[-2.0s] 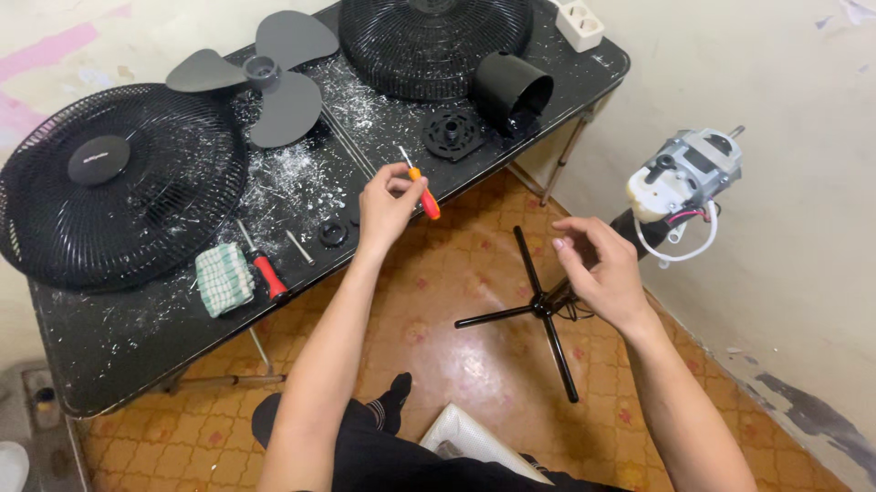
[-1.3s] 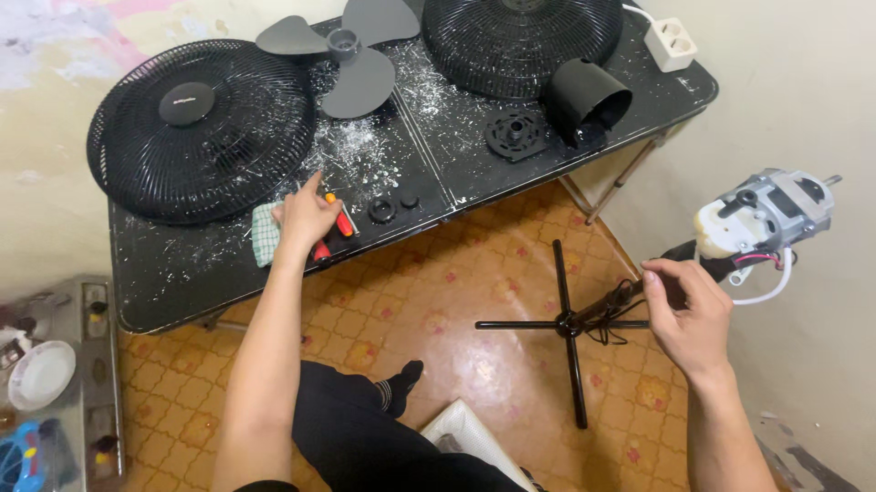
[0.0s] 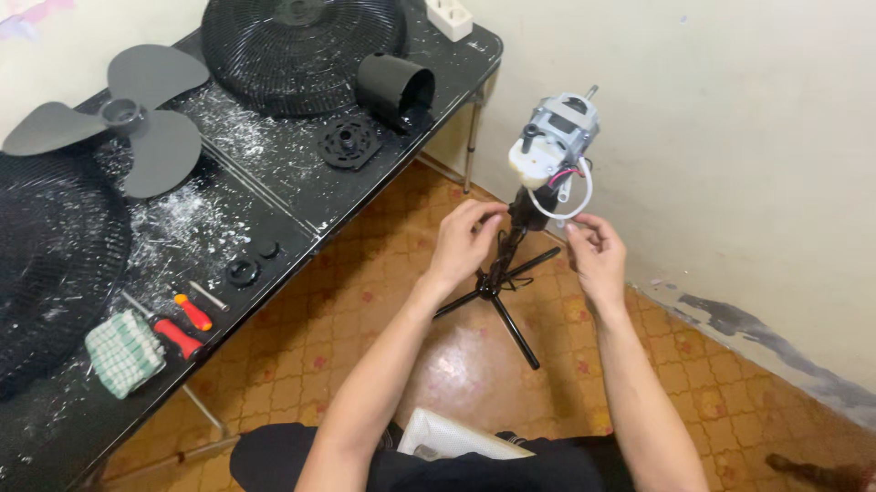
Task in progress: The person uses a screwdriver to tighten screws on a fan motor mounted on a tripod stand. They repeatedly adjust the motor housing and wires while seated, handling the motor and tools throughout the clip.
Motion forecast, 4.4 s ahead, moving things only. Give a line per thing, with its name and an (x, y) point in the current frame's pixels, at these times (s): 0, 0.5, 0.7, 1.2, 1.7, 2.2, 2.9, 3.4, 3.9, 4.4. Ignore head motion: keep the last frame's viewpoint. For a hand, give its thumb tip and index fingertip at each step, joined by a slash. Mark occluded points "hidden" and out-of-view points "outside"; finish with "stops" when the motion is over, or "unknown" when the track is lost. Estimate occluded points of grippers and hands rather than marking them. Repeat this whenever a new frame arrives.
left hand: (499, 218)/(505, 208) (546, 223)/(547, 211) (548, 226)/(549, 215) (554, 229)/(557, 220) (557, 228)/(564, 214) (534, 228)/(535, 210) (260, 233)/(259, 222) (237, 252)/(242, 242) (243, 233)/(242, 229) (441, 216)/(436, 205)
right hand: (570, 228)/(574, 219) (565, 225)/(564, 217) (565, 228)/(563, 220) (567, 237)/(571, 224) (570, 228)/(572, 219) (592, 226)/(601, 215) (475, 224)/(472, 220) (421, 227)/(416, 222) (423, 227)/(419, 223) (515, 189)/(467, 182)

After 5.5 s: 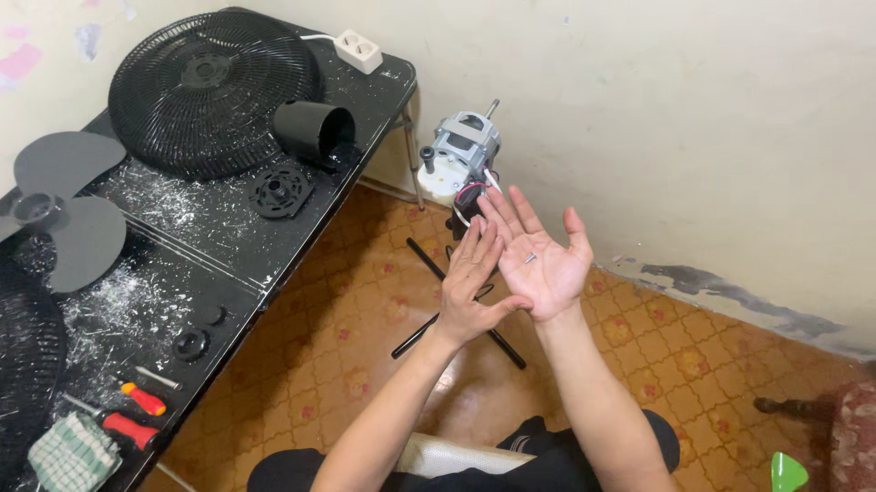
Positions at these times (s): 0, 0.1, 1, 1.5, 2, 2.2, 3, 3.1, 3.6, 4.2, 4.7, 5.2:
small silver screw: (530, 257) (537, 257) (511, 246) (506, 247) hidden hidden hidden hidden hidden hidden hidden hidden
left hand: (531, 301)/(500, 234) (539, 301)/(511, 237) (508, 256)/(503, 245) (504, 256)/(499, 243) (484, 239)/(470, 219) (482, 238)/(472, 220) (478, 234)/(468, 213) (480, 231)/(470, 211) (488, 222)/(480, 204) (482, 215)/(475, 202) (486, 218)/(480, 208) (477, 208)/(475, 194)
right hand: (575, 207)/(512, 188) (583, 208)/(521, 186) (517, 251)/(514, 241) (515, 247)/(508, 240) (491, 215)/(486, 214) (489, 215)/(484, 211) (494, 212)/(495, 197) (493, 212)/(496, 196) (497, 212)/(490, 206) (495, 215)/(489, 207) (498, 217)/(501, 194) (495, 214)/(503, 192)

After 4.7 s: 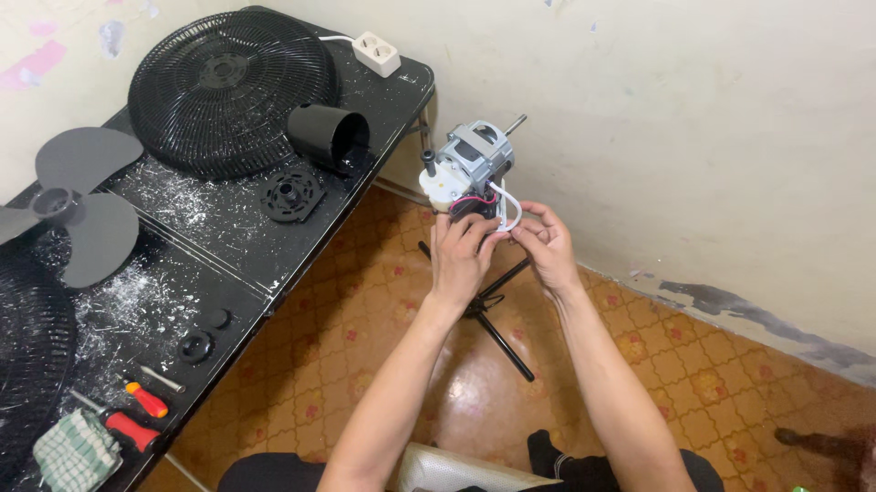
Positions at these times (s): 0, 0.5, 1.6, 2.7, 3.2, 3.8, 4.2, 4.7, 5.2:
grey fan motor with white gearbox on a stand: (467, 165) (470, 166) (474, 163) (482, 173) (488, 174) stops
left hand: (503, 233)/(498, 222) (495, 222)/(493, 207) (471, 221)/(459, 213) (471, 218)/(469, 208) (475, 218)/(472, 206) (485, 228)/(473, 209) (486, 227)/(470, 211) (485, 244)/(464, 213) (485, 239)/(467, 214)
right hand: (515, 230)/(519, 206) (513, 227)/(522, 205) (514, 221)/(505, 224) (491, 228)/(486, 232) (490, 227)/(487, 232) (493, 230)/(489, 232) (492, 242)/(488, 234) (497, 232)/(489, 237) (504, 223)/(489, 238)

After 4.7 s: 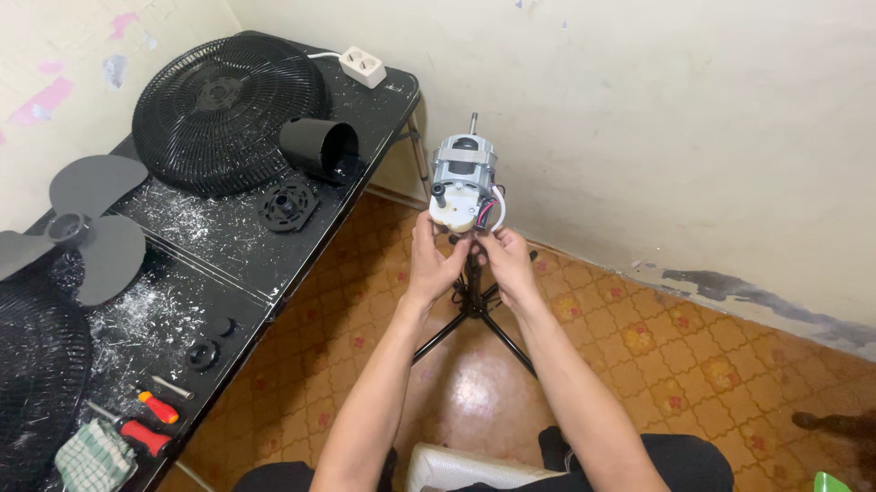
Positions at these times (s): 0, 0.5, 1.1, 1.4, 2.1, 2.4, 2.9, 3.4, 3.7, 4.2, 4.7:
grey fan motor with white gearbox on a stand: (461, 182) (460, 178) (458, 179) (459, 180) (461, 177) (460, 178) (459, 169) (461, 170) (464, 168) (472, 165) (473, 164)
left hand: (466, 240)/(444, 212) (465, 236)/(447, 213) (453, 234)/(443, 216) (457, 234)/(445, 215) (465, 229)/(451, 212) (457, 233)/(449, 215) (433, 214)/(436, 204) (436, 215)/(438, 207) (397, 231)/(398, 220) (205, 310)/(198, 304) (159, 390)/(141, 408)
right hand: (479, 229)/(472, 235) (486, 220)/(472, 235) (472, 224)/(466, 232) (475, 223)/(469, 235) (478, 223)/(471, 231) (480, 223)/(473, 232) (481, 219)/(468, 223) (482, 218)/(473, 222) (488, 214)/(479, 217) (505, 209)/(479, 213) (505, 212)/(480, 215)

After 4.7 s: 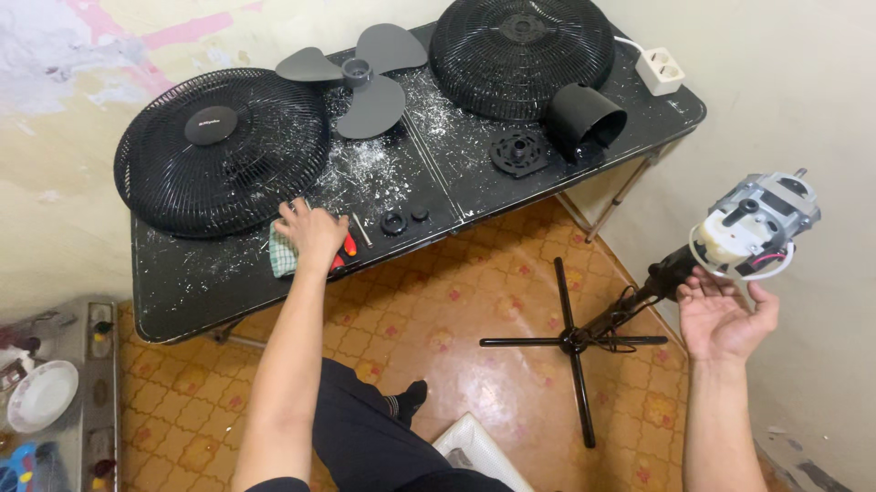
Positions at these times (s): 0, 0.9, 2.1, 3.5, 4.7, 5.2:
small orange and red screwdriver: (348, 242) (459, 205) (660, 284) (710, 319) (695, 291) (711, 291)
grey fan motor with white gearbox on a stand: (756, 221) (754, 220) (735, 216) (725, 218) (711, 204) (714, 198)
left hand: (346, 221)/(327, 224) (459, 181)/(453, 181) (657, 243)/(677, 257) (692, 277)/(671, 242) (684, 241)/(661, 236) (687, 236)/(665, 233)
right hand: (756, 285)/(715, 270) (763, 289)/(717, 272) (733, 289)/(712, 265) (691, 332)/(705, 313) (679, 293)/(702, 277) (700, 292)/(712, 285)

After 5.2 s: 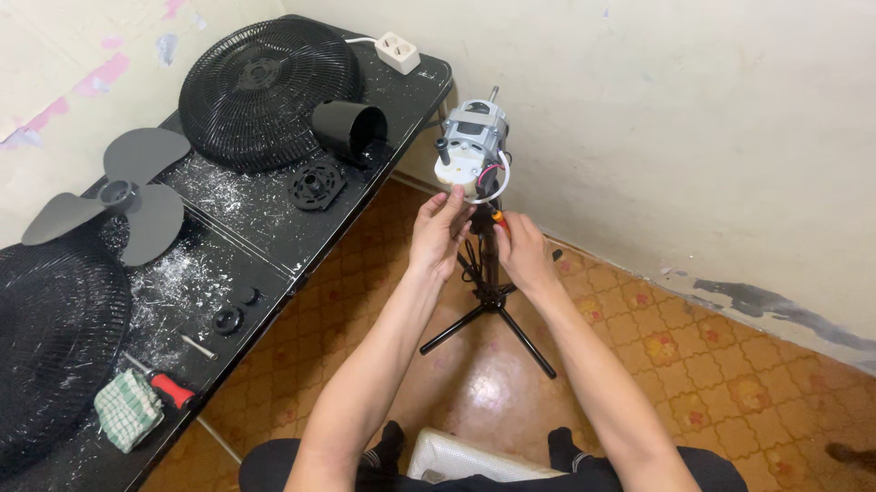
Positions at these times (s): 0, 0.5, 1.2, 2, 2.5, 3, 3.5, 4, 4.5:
grey fan motor with white gearbox on a stand: (471, 145) (476, 142) (485, 141) stops
left hand: (457, 191)/(450, 195) (463, 185)/(452, 185) (485, 202)/(458, 177) (487, 204)/(465, 181) (495, 221)/(493, 212) (491, 220)/(487, 212) (486, 222)/(491, 215) (483, 222)/(488, 211) (495, 219)/(494, 210)
right hand: (498, 227)/(503, 216) (492, 222)/(499, 213) (495, 220)/(512, 213) (495, 230)/(504, 224) (499, 226)/(499, 219) (487, 238)/(499, 228) (487, 237)/(492, 223) (485, 236)/(488, 225) (499, 235)/(510, 227)

